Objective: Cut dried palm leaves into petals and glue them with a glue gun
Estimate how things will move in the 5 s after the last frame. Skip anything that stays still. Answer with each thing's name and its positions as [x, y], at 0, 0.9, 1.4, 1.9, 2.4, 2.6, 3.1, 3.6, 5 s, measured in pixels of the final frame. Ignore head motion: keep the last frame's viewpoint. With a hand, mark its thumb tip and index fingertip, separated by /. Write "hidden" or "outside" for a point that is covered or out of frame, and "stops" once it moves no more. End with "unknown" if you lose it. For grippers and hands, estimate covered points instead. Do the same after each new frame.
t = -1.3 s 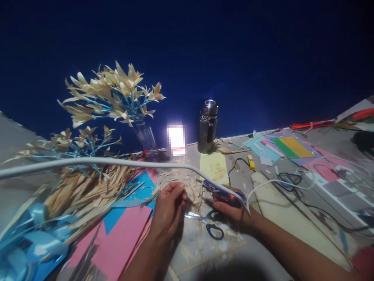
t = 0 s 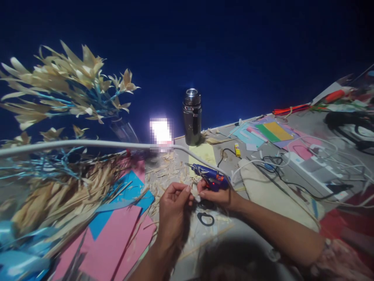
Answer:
blue glue gun: [210, 176] [209, 193] [211, 194] [208, 194] [210, 194] [208, 193] [212, 181] [211, 185] hidden
small dried palm leaf petal: [195, 192] [177, 185] [177, 184] [177, 185] [177, 185] [177, 185] [172, 183] [177, 184] [177, 185]
left hand: [191, 186]/[185, 190] [173, 179]/[169, 185] [173, 179]/[169, 185] [174, 180]/[169, 186] [174, 180]/[170, 185] [175, 181]/[170, 186] [171, 179]/[166, 184] [176, 180]/[171, 185] [175, 182]/[170, 185]
right hand: [199, 194]/[199, 194] [201, 206]/[208, 205] [201, 206]/[208, 206] [200, 208]/[208, 207] [201, 208]/[209, 207] [201, 207]/[209, 206] [206, 193]/[215, 202] [214, 192]/[207, 200] unknown

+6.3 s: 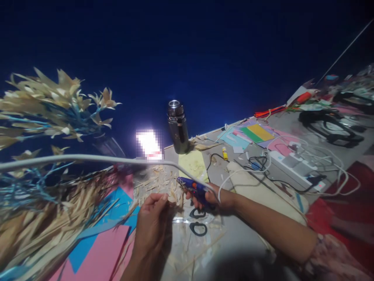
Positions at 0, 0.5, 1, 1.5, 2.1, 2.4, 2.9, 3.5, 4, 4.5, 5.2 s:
blue glue gun: [198, 190] [197, 190] [201, 194] [202, 195] [201, 196] [201, 196] [200, 196] [201, 198] stops
small dried palm leaf petal: [172, 199] [168, 199] [162, 198] [164, 200] [165, 200] [165, 199] [166, 199] [165, 198] [166, 198] stops
left hand: [172, 195]/[164, 201] [168, 195]/[161, 200] [159, 195]/[156, 201] [160, 195]/[156, 201] [162, 196]/[157, 202] [163, 196]/[157, 202] [163, 196]/[158, 202] [161, 194]/[157, 200] [163, 195]/[159, 201] stops
right hand: [203, 197]/[188, 198] [214, 183]/[192, 200] [222, 182]/[196, 208] [221, 186]/[198, 207] [218, 191]/[197, 205] [217, 191]/[196, 203] [215, 192]/[197, 207] [223, 193]/[194, 200] [217, 198]/[193, 206] [210, 194]/[195, 209] [216, 196]/[195, 210]

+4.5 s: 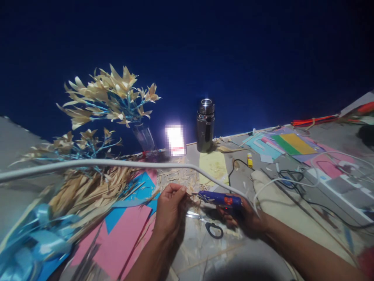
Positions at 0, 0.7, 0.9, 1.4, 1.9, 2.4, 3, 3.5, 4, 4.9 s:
blue glue gun: [222, 201] [222, 200] [222, 200] [224, 197] [220, 201] [229, 174] [235, 175] [231, 177] [234, 176] [234, 176]
small dried palm leaf petal: [189, 191] [190, 191] [190, 191] [189, 190] [189, 191] [181, 190] [182, 205] [194, 193] [205, 186] hidden
left hand: [188, 187]/[182, 192] [188, 188]/[182, 192] [188, 188]/[182, 192] [187, 186]/[181, 192] [187, 186]/[180, 191] [182, 186]/[175, 189] [181, 200]/[172, 202] [195, 191]/[189, 194] [202, 184]/[202, 189] [200, 184]/[200, 189]
right hand: [235, 197]/[215, 209] [242, 200]/[215, 209] [241, 198]/[213, 208] [246, 199]/[219, 210] [240, 200]/[216, 212] [227, 185]/[229, 176] [233, 190]/[233, 174] [224, 185]/[225, 173] [209, 191]/[213, 190] [230, 165]/[231, 171]

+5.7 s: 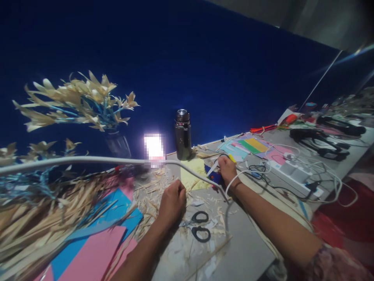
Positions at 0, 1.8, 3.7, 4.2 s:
small dried palm leaf petal: hidden [176, 180] [134, 207] [185, 186]
white glue stick: [213, 167] [220, 154] hidden hidden
left hand: [182, 191]/[184, 194] [173, 176]/[169, 181] [137, 203]/[132, 213] [182, 187]/[180, 193]
right hand: [217, 156]/[219, 163] [225, 152]/[225, 153] [211, 202]/[213, 205] [191, 180]/[192, 182]

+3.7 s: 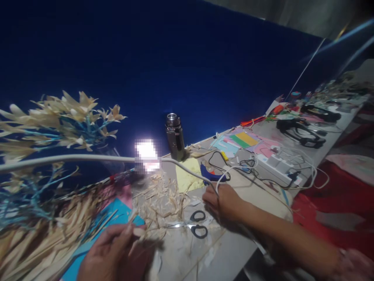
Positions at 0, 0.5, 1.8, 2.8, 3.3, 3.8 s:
blue glue gun: [212, 176] [212, 176] [212, 176] [207, 174] [212, 176] [207, 182]
small dried palm leaf petal: [136, 222] [182, 190] [170, 188] [164, 211] [160, 212] [168, 183]
left hand: [138, 219]/[134, 227] [179, 191]/[178, 197] [168, 182]/[165, 186] [161, 206]/[155, 214] [157, 208]/[152, 214] [168, 177]/[161, 186]
right hand: [207, 203]/[209, 205] [187, 183]/[188, 185] [209, 175]/[212, 178] [215, 181]/[209, 172] [218, 182]/[211, 174] [213, 191]/[204, 198]

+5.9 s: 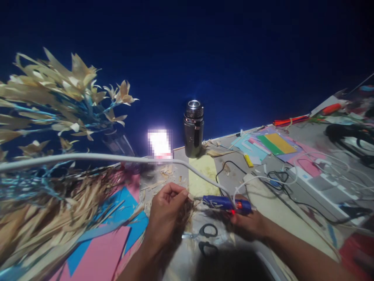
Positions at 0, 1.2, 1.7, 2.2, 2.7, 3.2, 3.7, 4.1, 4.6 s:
blue glue gun: [227, 205] [225, 203] [226, 206] [226, 209] [226, 214] [225, 220] [215, 225] stops
left hand: [191, 190]/[183, 195] [189, 188]/[181, 193] [190, 190]/[185, 192] [193, 193]/[187, 196] [191, 195]/[185, 197] [194, 197]/[187, 199] [194, 197]/[187, 199] [190, 193]/[185, 195] [193, 197]/[187, 198]
right hand: [230, 222]/[229, 223] [265, 211]/[219, 213] [263, 214]/[223, 218] [264, 220]/[223, 222] unknown

